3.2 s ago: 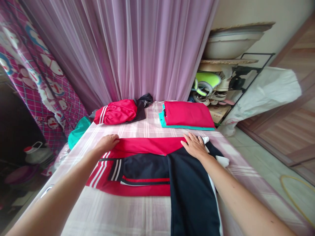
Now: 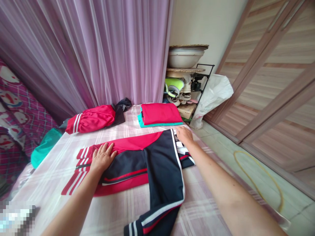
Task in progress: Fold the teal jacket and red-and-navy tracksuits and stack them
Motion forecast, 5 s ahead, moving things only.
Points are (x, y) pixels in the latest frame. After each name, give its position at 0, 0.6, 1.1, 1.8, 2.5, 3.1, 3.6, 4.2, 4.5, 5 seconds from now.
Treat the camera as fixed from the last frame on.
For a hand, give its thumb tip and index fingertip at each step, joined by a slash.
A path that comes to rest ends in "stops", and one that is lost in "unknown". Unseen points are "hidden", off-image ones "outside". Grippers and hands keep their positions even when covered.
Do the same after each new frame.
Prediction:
left hand: (114, 151)/(112, 144) (114, 151)/(112, 144) (114, 151)/(112, 144) (115, 151)/(111, 143) (124, 182)/(126, 180) (123, 181)/(126, 179) (124, 181)/(126, 178) (130, 187)/(131, 184) (133, 201)/(131, 196) (90, 152)/(88, 150)
right hand: (177, 131)/(174, 129) (176, 133)/(176, 135) (181, 133)/(179, 131) (170, 140)/(168, 133) (166, 148)/(165, 142) (166, 176)/(163, 178) (186, 173)/(172, 171) (154, 149)/(157, 151) (157, 150)/(160, 153) (166, 143)/(164, 144)

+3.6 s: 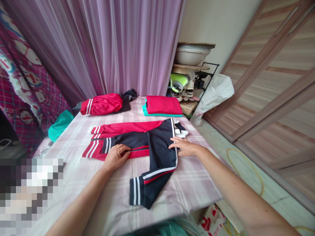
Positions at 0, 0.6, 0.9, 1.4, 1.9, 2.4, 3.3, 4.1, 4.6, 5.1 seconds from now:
left hand: (130, 151)/(131, 151) (135, 154)/(135, 155) (136, 165)/(135, 163) (105, 125)/(102, 126) (109, 126)/(109, 124) (132, 137)/(132, 132) (140, 139)/(141, 137) (117, 131)/(119, 129) (132, 148)/(132, 156) (125, 121)/(121, 123)
right hand: (180, 152)/(169, 150) (155, 132)/(157, 135) (158, 133)/(160, 136) (166, 129)/(164, 130) (158, 120)/(156, 119) (157, 124)/(157, 123) (163, 125)/(163, 126) (172, 127)/(167, 129) (159, 129)/(153, 133) (161, 127)/(158, 131)

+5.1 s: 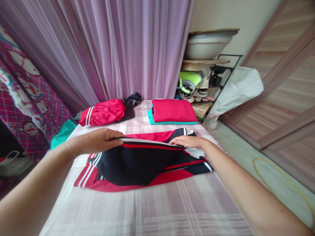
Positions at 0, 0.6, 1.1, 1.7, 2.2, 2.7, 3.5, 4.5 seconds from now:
red-and-navy track jacket: (147, 161) (147, 160) (145, 160) (146, 158) (147, 157) (149, 158) (150, 157) (166, 156)
left hand: (123, 142)/(120, 143) (114, 137)/(112, 139) (125, 145)/(123, 137) (126, 145)/(122, 137) (114, 145)/(115, 139) (98, 151)/(91, 158) (99, 152)/(95, 154) (166, 142)/(159, 146)
right hand: (171, 143)/(167, 147) (176, 135)/(176, 135) (146, 146)/(146, 138) (167, 140)/(169, 133) (156, 149)/(156, 141) (157, 150)/(156, 141) (158, 148)/(156, 141) (177, 151)/(171, 153)

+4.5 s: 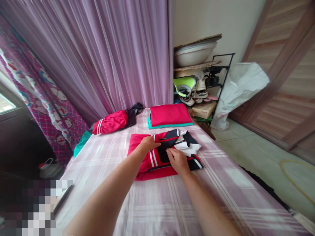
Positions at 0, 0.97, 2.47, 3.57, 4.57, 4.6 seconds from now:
red-and-navy track jacket: (160, 155) (143, 157) (143, 163) (139, 156) stops
right hand: (168, 150)/(165, 152) (164, 128)/(163, 125) (162, 158)/(165, 162) (166, 165)/(164, 163) (157, 144)/(161, 138) (157, 144)/(161, 136)

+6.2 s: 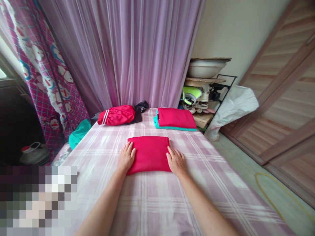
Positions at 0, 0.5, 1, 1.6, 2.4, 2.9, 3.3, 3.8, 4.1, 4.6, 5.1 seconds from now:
red-and-navy track jacket: (149, 154) (150, 154) (149, 155) (154, 156) (152, 156) (154, 156) stops
left hand: (133, 150)/(132, 143) (127, 160)/(125, 158) (127, 161)/(127, 161) (132, 162)/(131, 163) (131, 156)/(130, 150) (146, 145)/(146, 142) (148, 146)/(145, 143) (148, 146)/(144, 142) (148, 146)/(144, 142) (148, 146)/(144, 142) (147, 155)/(146, 148)
right hand: (168, 153)/(168, 147) (173, 159)/(173, 158) (170, 160)/(172, 162) (178, 160)/(178, 161) (150, 151)/(150, 144) (151, 150)/(150, 143) (157, 145)/(158, 140) (161, 150)/(162, 144) (157, 155)/(157, 147) unknown

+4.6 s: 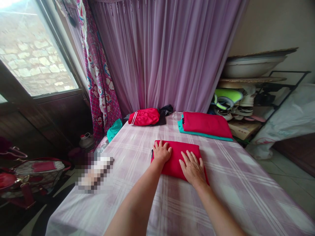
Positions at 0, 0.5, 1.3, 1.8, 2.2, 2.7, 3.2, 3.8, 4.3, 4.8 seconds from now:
red-and-navy track jacket: (178, 161) (178, 160) (176, 159) (177, 160) (177, 160) (176, 160) (177, 163) (177, 167) stops
left hand: (171, 148)/(168, 144) (170, 156)/(169, 150) (170, 163)/(168, 154) (166, 164)/(163, 154) (165, 167)/(161, 156) (157, 172)/(163, 166) (156, 172)/(159, 170) (157, 178)/(159, 176) (156, 180)/(157, 179) (156, 182)/(157, 181)

